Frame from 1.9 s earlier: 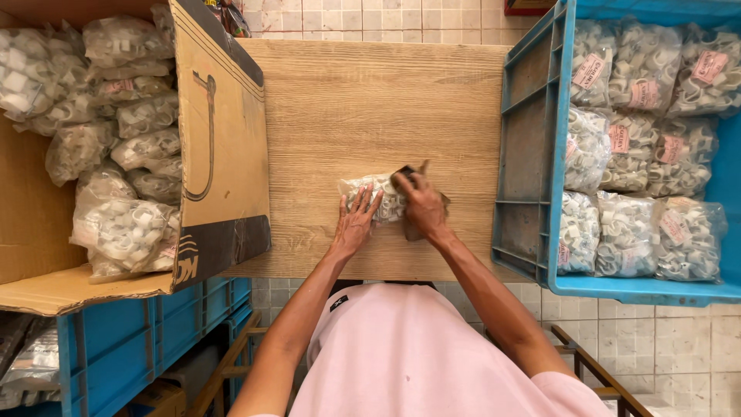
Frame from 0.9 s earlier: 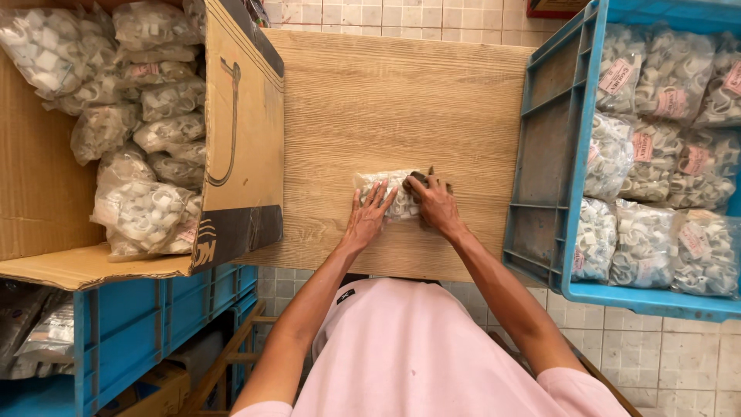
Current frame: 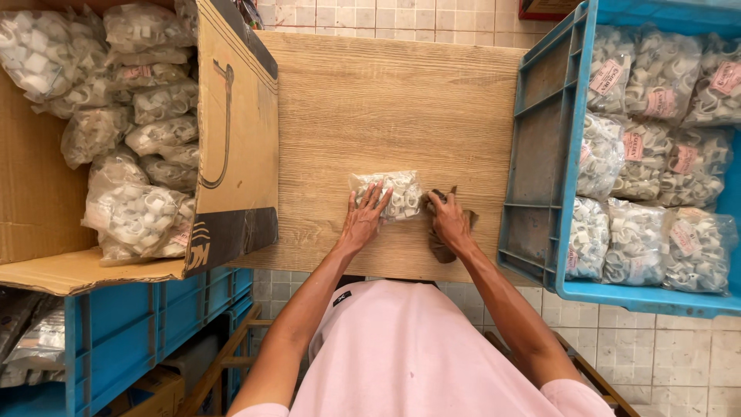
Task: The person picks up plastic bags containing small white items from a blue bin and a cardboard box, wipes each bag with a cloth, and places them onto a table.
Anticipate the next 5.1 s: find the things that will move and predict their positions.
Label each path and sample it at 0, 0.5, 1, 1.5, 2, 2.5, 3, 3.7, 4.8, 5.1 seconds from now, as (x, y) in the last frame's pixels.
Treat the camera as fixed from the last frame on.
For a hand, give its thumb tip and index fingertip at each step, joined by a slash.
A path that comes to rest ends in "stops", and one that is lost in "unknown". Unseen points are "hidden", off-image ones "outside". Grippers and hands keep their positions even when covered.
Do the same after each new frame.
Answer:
brown cloth: (447, 226) (460, 232) (453, 228) (434, 226) (437, 197) (438, 182) (421, 211) (424, 195) (448, 174) (442, 178)
left hand: (384, 222)/(392, 190) (384, 222)/(392, 189) (384, 223)/(392, 189) (384, 223)/(391, 190) (384, 224)/(385, 187) (372, 208)/(394, 189) (395, 220)/(377, 183) (385, 226)/(383, 184) (384, 224)/(393, 191) (382, 226)/(393, 192)
right hand: (433, 209)/(430, 195) (434, 220)/(432, 206) (430, 209)/(431, 196) (420, 229)/(409, 210) (416, 188)/(404, 182) (416, 183)/(399, 177) (412, 207)/(394, 186) (407, 207)/(393, 187) (429, 166)/(415, 154) (427, 179)/(413, 166)

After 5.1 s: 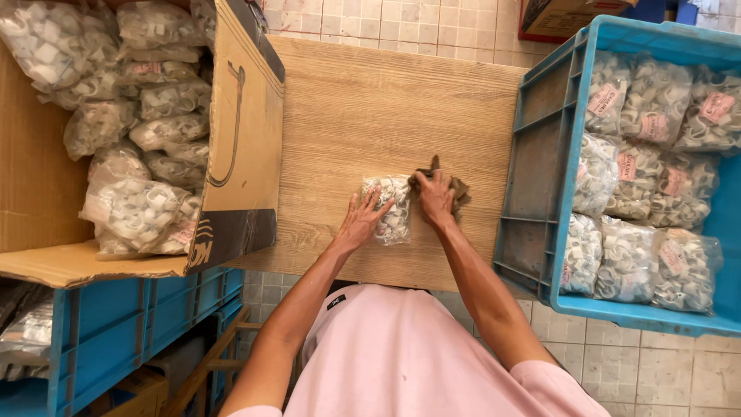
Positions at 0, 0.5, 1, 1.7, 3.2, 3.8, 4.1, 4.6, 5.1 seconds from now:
brown cloth: (442, 189) (437, 196) (438, 217) (422, 201) (423, 206) (416, 205) (425, 201) (411, 185) (410, 183)
clear bag of white clips with pink label: (388, 208) (388, 208) (379, 201) (375, 203) stops
left hand: (381, 233)/(394, 200) (377, 232)/(395, 202) (381, 222)/(390, 195) (374, 222)/(391, 207) (388, 220)/(365, 195) (387, 228)/(369, 189) stops
right hand: (427, 189)/(415, 175) (423, 201)/(416, 178) (426, 208)/(415, 187) (410, 206)/(391, 187) (414, 200)/(396, 183) (397, 210)/(378, 193) (413, 199)/(400, 176) (395, 192)/(377, 174) (390, 187)/(372, 173)

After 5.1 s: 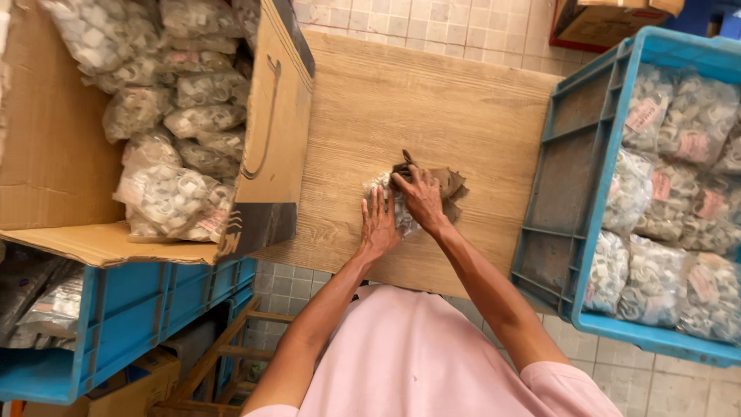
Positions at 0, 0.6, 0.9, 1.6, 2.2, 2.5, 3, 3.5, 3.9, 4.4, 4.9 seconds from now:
brown cloth: (433, 188) (451, 182) (443, 192) (441, 207) (454, 212) stops
clear bag of white clips with pink label: (391, 202) (397, 200) (396, 200) (394, 198) (398, 199) (395, 200) (398, 205) (401, 231) (410, 237) (528, 248) outside
left hand: (406, 230)/(391, 190) (405, 232)/(393, 190) (406, 233)/(390, 191) (406, 233)/(390, 192) (405, 241)/(398, 203) (404, 252)/(399, 204) (388, 230)/(403, 208) (390, 243)/(401, 224) (385, 203)/(408, 207) (546, 238)/(526, 236) outside
right hand: (412, 190)/(395, 175) (434, 176)/(420, 164) (430, 195)/(417, 175) (423, 218)/(403, 200) (415, 222)/(428, 220) (399, 216)/(407, 220) (416, 220)/(410, 232) (404, 245)/(405, 214) (409, 262)/(415, 243) (495, 285)/(514, 245) (722, 287)/outside

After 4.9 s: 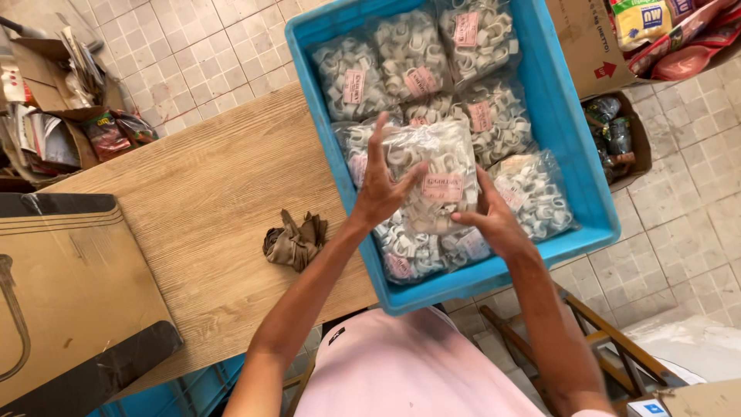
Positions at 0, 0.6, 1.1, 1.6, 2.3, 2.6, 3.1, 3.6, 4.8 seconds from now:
clear bag of white clips with pink label: (432, 176) (439, 136) stops
clear bag of bright white clips: (12, 399) (12, 399) (12, 399) (12, 399) (12, 399) (12, 399) (12, 399) (24, 393) (32, 348)
left hand: (426, 162)/(384, 110) (418, 157)/(427, 111) (445, 163)/(435, 117) (368, 286)/(351, 244) (170, 381)/(153, 357) (91, 400)/(56, 384) outside outside outside
right hand: (451, 220)/(467, 159) (462, 165)/(467, 124) (460, 158)/(467, 113) (433, 237)/(443, 206) (222, 333)/(222, 314) (197, 321)/(193, 297) (15, 352)/outside outside outside

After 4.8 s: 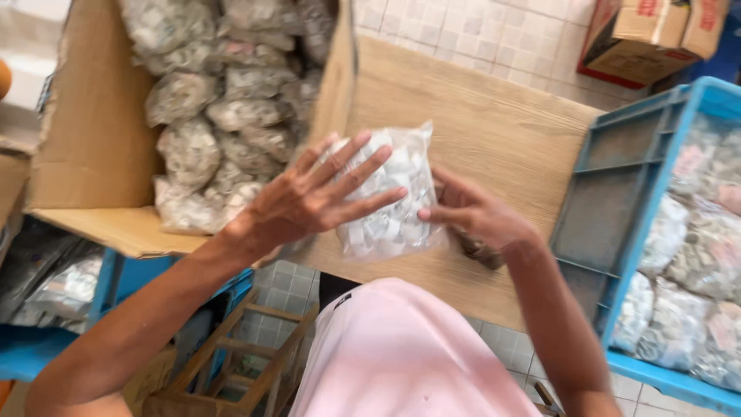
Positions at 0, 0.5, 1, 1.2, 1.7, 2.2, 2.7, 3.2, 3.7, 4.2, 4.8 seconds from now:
brown cloth: (480, 249) (480, 249) (480, 249) (489, 228) (480, 214) (466, 206) (463, 194) (465, 202) (457, 216) (456, 231) (451, 242)
clear bag of bright white clips: (387, 192) (423, 228) (424, 217) stops
left hand: (359, 181)/(402, 191) (417, 216)/(444, 214) (421, 223)/(425, 198) (430, 234)/(437, 201) (424, 239)/(424, 202) stops
right hand: (418, 216)/(394, 165) (433, 255)/(442, 225) (436, 245)/(445, 238) (467, 242)/(474, 225) (472, 229)/(486, 201) (459, 222)/(461, 203) (461, 210)/(455, 189) (459, 219)/(457, 193) (450, 237)/(447, 216) (446, 253)/(441, 236) (442, 266)/(437, 258)

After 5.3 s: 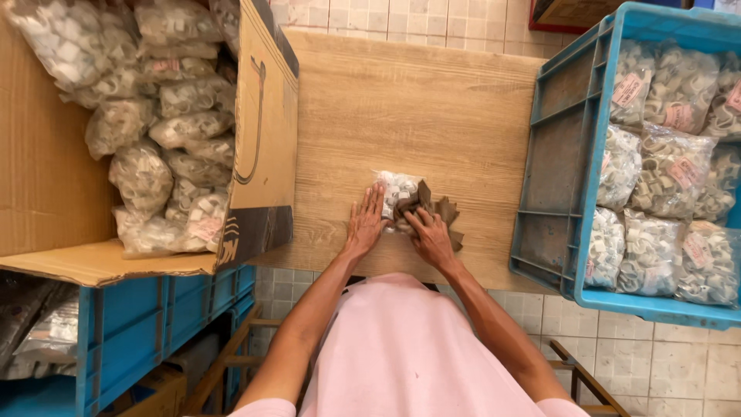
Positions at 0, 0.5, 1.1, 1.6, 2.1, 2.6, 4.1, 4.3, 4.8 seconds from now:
brown cloth: (428, 213) (416, 186) (426, 200) (423, 187) (430, 176) (421, 190) (438, 208) (431, 181) (430, 188)
left hand: (389, 223)/(383, 188) (389, 223)/(382, 187) (371, 202)/(379, 181) (391, 222)/(386, 186) (390, 223)/(387, 188) (387, 223)/(388, 188) (392, 229)/(393, 189) (389, 231)/(394, 190) (382, 232)/(392, 193)
right hand: (415, 236)/(406, 214) (401, 210)/(398, 183) (425, 204)/(420, 185) (421, 195)/(410, 181) (427, 188)/(412, 177) (419, 207)/(402, 190) (429, 219)/(421, 211) (426, 198)/(418, 178) (420, 203)/(415, 187)

